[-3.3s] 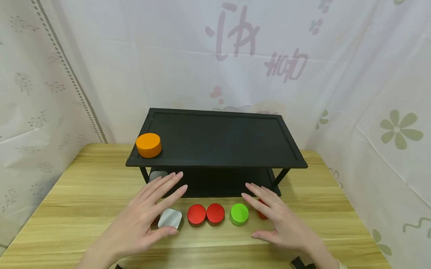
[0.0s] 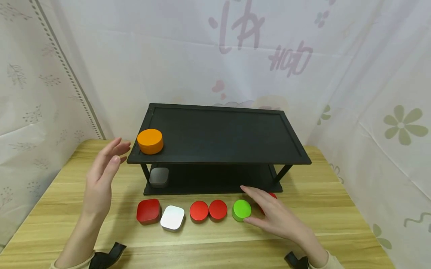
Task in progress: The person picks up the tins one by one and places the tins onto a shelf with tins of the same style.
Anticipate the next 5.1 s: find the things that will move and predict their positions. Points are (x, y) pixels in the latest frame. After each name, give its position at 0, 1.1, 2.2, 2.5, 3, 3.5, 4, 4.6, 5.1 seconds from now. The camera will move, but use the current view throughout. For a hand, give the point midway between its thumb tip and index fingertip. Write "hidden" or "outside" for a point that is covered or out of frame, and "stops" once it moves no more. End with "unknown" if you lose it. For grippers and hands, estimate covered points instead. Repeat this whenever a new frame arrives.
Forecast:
green round tin: (242, 211) (242, 211) (242, 211) (242, 211) (242, 211) (242, 210) (243, 208) (245, 204) (247, 201)
left hand: (112, 148) (126, 152) (129, 153) stops

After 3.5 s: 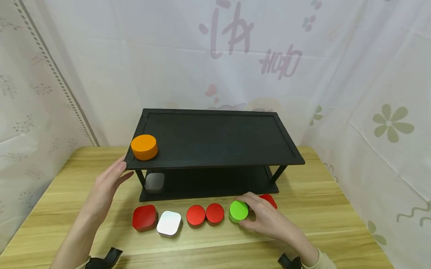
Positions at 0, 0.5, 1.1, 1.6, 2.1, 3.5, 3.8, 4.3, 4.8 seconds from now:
green round tin: (238, 211) (239, 210) (241, 206) (243, 202) (242, 200) (234, 182) (229, 177) (221, 167) (214, 160)
right hand: (232, 214) (232, 212) (234, 208) (236, 205) (235, 203) (227, 183) (222, 179) (213, 169) (207, 161)

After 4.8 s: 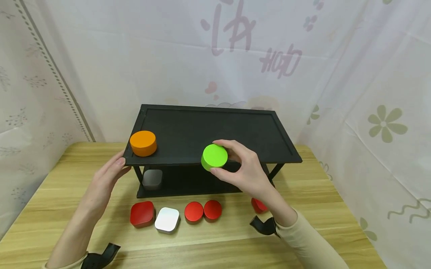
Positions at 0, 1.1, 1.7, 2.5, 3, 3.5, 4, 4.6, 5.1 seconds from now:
green round tin: (214, 158) (199, 142) (194, 139) (188, 142) (185, 143) stops
right hand: (207, 159) (191, 142) (186, 138) (180, 141) (177, 142) (176, 142) (177, 141) (187, 146) (199, 154)

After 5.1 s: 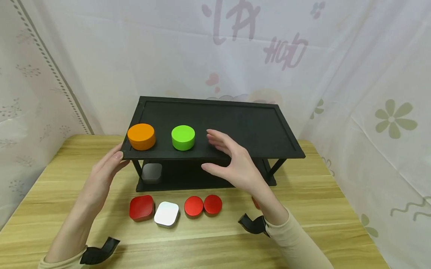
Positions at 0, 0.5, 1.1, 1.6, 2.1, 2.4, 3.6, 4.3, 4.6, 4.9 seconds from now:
right hand: (199, 149) (207, 156) (212, 169) (212, 178) (212, 182) (211, 183) (206, 195) (205, 203) stops

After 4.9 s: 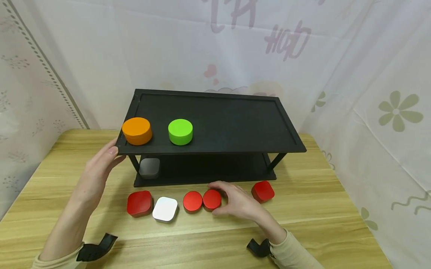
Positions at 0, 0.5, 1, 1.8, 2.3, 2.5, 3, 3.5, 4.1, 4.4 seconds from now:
red round tin: (212, 200) (212, 200) (212, 199) (214, 195) (216, 193) (216, 191) (217, 191) (218, 189) (220, 186) (224, 182)
right hand: (204, 201) (205, 202) (204, 202) (206, 198) (207, 196) (208, 194) (208, 194) (209, 192) (211, 189) (215, 185)

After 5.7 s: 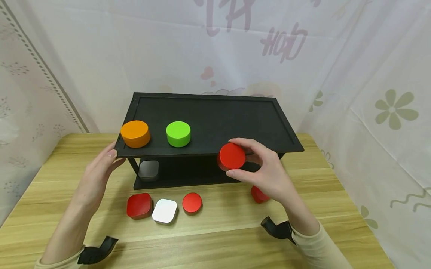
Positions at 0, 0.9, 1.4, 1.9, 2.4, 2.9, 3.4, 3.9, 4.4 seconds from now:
red round tin: (231, 158) (229, 136) (226, 134) (223, 133) stops
right hand: (224, 159) (221, 136) (217, 133) (215, 132) (215, 132) (215, 131) (216, 130) (219, 131) (224, 136)

